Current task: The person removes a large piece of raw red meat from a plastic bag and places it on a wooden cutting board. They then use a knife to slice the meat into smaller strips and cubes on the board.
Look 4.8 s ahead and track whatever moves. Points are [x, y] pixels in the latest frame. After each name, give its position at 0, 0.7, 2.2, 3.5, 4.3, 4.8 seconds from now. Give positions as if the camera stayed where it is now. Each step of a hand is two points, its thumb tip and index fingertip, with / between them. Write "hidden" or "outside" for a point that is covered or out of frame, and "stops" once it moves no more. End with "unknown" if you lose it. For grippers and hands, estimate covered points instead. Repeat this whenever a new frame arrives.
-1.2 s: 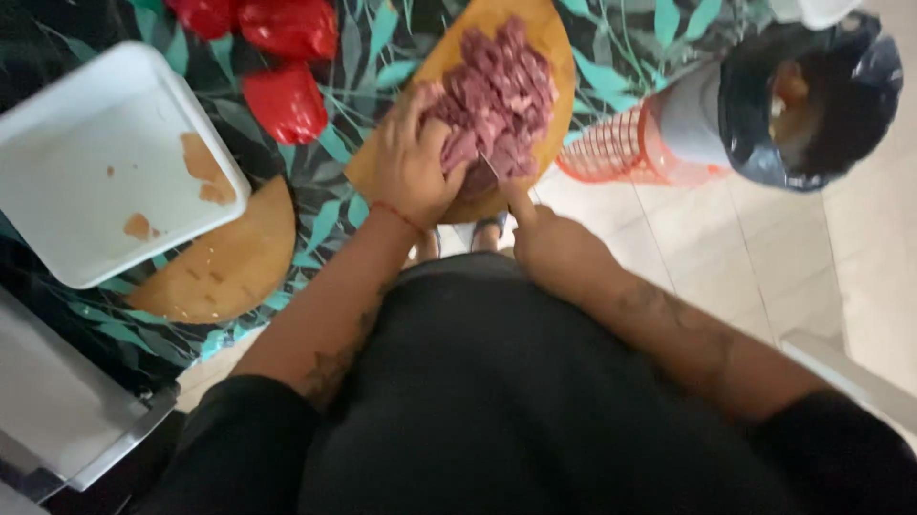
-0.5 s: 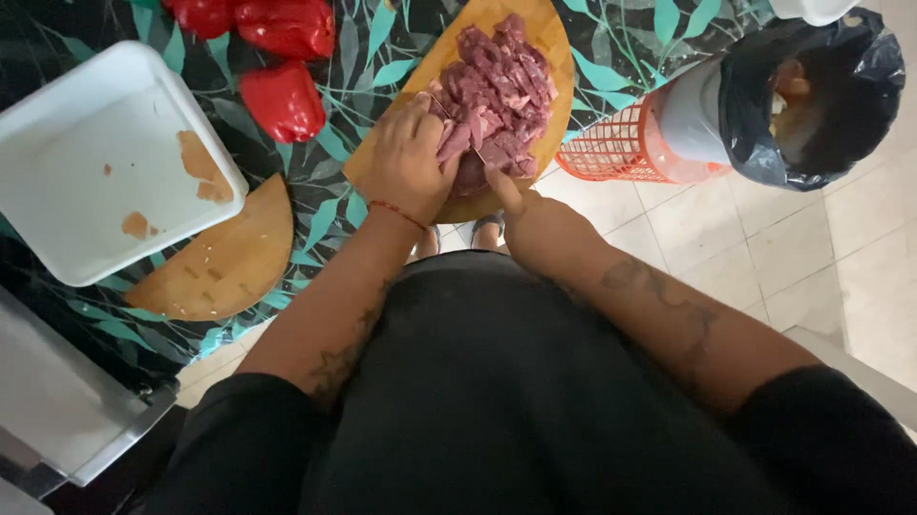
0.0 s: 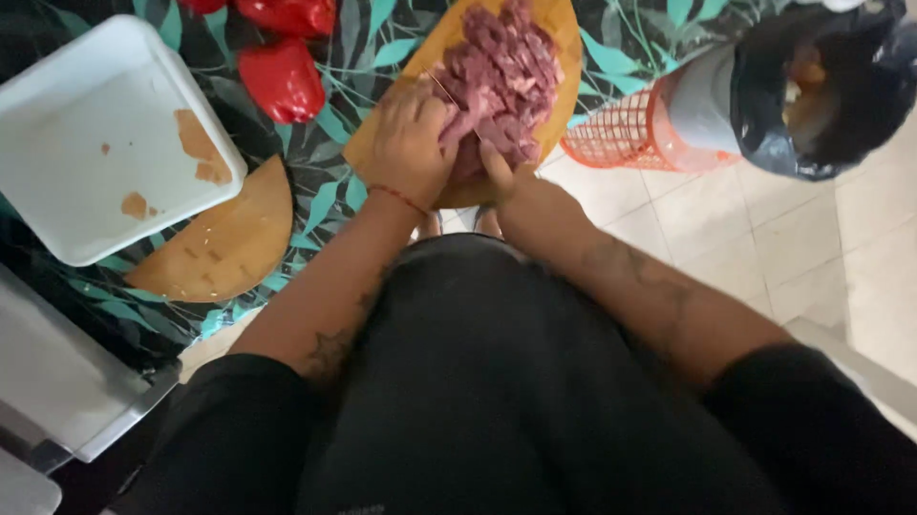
black-handled kitchen knife: [476, 134] [492, 154] [517, 181] [572, 83] [459, 134] [441, 115]
piece of raw red meat: [453, 120] [455, 116] [446, 127] [438, 123] [436, 114] [434, 114]
left hand: [458, 123]/[445, 120] [474, 144]/[441, 125] [504, 169]/[483, 176] [432, 211]/[381, 128] [452, 132]/[415, 103] [436, 127]/[416, 105]
right hand: [495, 212]/[487, 143] [498, 219]/[504, 169] [551, 243]/[535, 199] [557, 142]/[562, 127] [498, 208]/[482, 152] [480, 183]/[453, 121]

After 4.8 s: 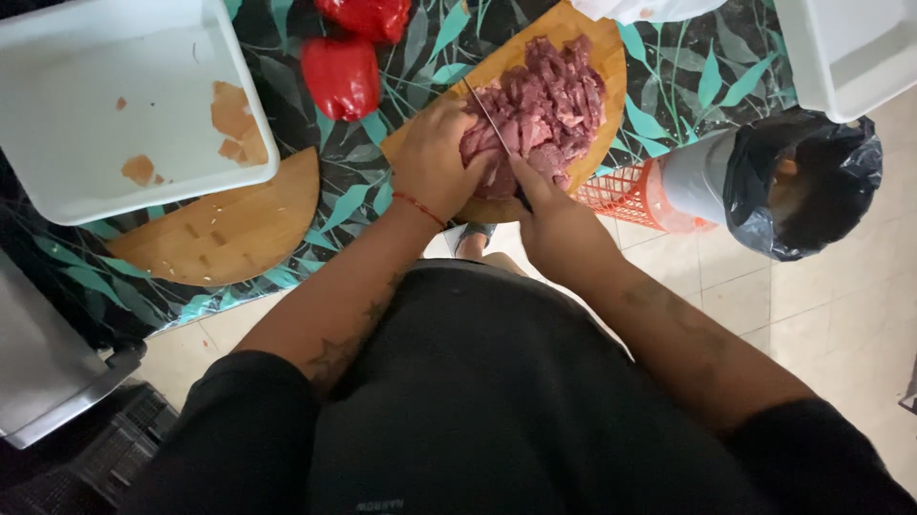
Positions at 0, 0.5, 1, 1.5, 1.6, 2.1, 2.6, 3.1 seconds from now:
black-handled kitchen knife: [504, 146] [495, 143] [500, 161] [497, 152] [501, 154] [512, 179] [520, 189] [528, 205]
left hand: [488, 153]/[474, 130] [479, 151]/[472, 121] [494, 154]/[468, 124] [489, 149]/[468, 131] [493, 151]/[466, 130] [490, 161]/[470, 133] [519, 193]/[512, 195] [528, 196]/[510, 202]
right hand: [529, 215]/[513, 153] [516, 209]/[501, 151] [524, 225]/[506, 168] [522, 223]/[503, 155] [532, 231]/[507, 165] [542, 254]/[528, 197] [545, 258]/[536, 205] [552, 269]/[543, 220]

